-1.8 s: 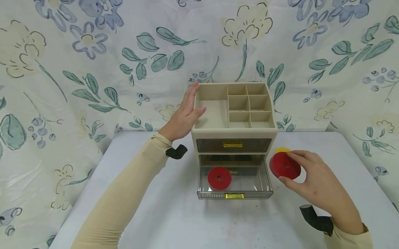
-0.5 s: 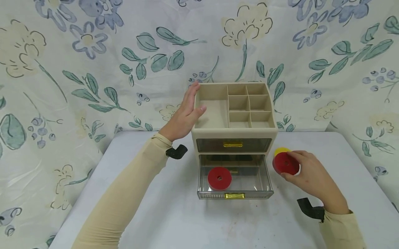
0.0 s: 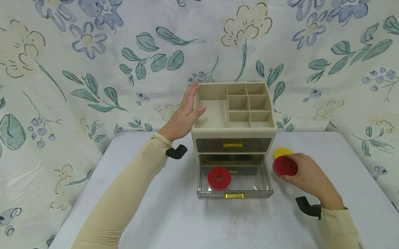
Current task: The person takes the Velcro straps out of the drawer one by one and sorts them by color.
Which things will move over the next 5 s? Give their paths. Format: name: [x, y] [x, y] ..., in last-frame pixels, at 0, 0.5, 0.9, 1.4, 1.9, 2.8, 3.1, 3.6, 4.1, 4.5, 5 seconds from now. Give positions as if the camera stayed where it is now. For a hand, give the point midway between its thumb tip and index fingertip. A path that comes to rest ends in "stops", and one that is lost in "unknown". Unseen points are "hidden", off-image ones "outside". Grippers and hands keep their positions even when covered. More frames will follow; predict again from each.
red Velcro strap roll: [285, 167] [283, 170] [282, 172] [284, 174] stops
right hand: [271, 167] [271, 171] [271, 174] [271, 176] [270, 177] [275, 166] [275, 164] [273, 163] [261, 167] [250, 168] [237, 169]

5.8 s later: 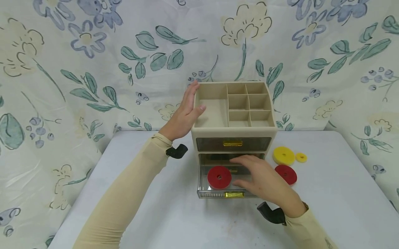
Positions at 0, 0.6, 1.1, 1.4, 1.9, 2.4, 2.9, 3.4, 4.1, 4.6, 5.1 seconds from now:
red Velcro strap roll: [219, 177] [219, 177] [219, 177] [219, 177] [220, 177] [222, 174] [227, 172] [234, 169] [249, 169] [259, 167] [270, 165]
right hand: [222, 172] [217, 174] [215, 177] [213, 177] [211, 176] [213, 174] [218, 172] [226, 170] [240, 170] [249, 168] [261, 167]

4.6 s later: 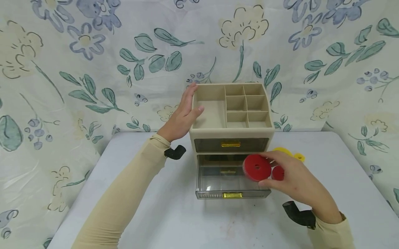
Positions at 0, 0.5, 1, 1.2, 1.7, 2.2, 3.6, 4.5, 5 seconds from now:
red Velcro strap roll: [257, 167] [268, 166] [280, 164] [284, 163] [289, 163] [294, 164] [303, 168] [305, 172] [305, 175]
right hand: [247, 168] [259, 167] [271, 164] [274, 163] [279, 163] [282, 165] [293, 170] [296, 174] [295, 176]

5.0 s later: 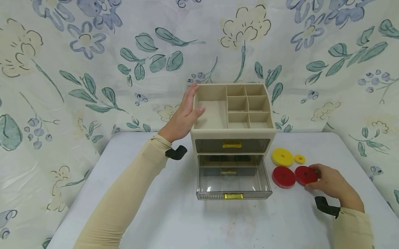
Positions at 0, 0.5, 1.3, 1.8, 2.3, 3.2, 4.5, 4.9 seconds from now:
right hand: [295, 177] [296, 177] [291, 166] [284, 162] [277, 160] [249, 178] [228, 202] [229, 199]

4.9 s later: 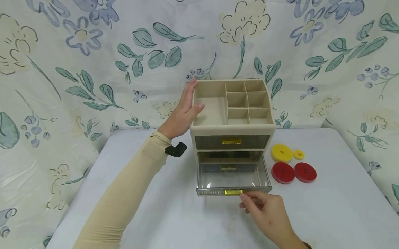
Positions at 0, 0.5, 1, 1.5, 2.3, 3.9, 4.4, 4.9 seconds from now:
clear drawer with gold handle: [234, 179] [233, 177] [233, 170] [232, 166] [231, 161] [230, 157] stops
right hand: [229, 195] [227, 192] [227, 183] [226, 176] [225, 166] [226, 161] [226, 168] [223, 170]

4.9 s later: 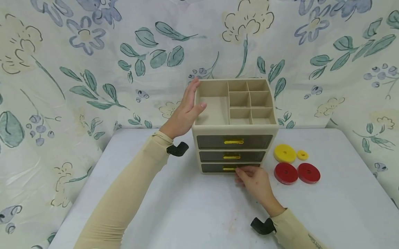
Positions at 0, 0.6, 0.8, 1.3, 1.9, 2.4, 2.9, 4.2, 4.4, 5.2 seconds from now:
clear drawer with gold handle: [231, 168] [231, 168] [230, 168] [231, 169] [231, 171] [231, 174] [232, 178] [233, 185] stops
right hand: [225, 170] [223, 168] [223, 168] [223, 171] [223, 175] [224, 179] [224, 186] [224, 199] [225, 200] [226, 205]

